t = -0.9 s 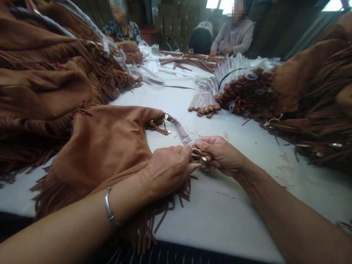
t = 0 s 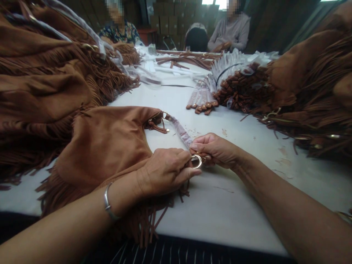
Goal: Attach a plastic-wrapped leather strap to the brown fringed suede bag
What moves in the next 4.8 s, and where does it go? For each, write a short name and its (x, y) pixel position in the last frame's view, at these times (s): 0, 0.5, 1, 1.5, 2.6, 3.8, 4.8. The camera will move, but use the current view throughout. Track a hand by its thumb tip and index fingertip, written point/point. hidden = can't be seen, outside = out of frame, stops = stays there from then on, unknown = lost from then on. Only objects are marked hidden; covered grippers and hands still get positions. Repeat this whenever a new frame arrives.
brown fringed suede bag: (105, 153) (103, 154) (104, 151) (102, 149) stops
gold metal ring: (196, 161) (198, 168) (198, 176) (195, 179) (197, 174) (194, 165) (194, 161)
left hand: (198, 171)/(186, 169) (200, 179)/(188, 174) (198, 188)/(188, 179) (194, 193)/(186, 183) (191, 180)/(201, 166) (189, 173)/(186, 169) (192, 168)/(190, 161)
right hand: (190, 146)/(200, 155) (191, 152)/(201, 160) (192, 159)/(202, 167) (191, 161)/(201, 171) (194, 157)/(204, 166) (195, 157)/(199, 163) (197, 143)/(203, 158)

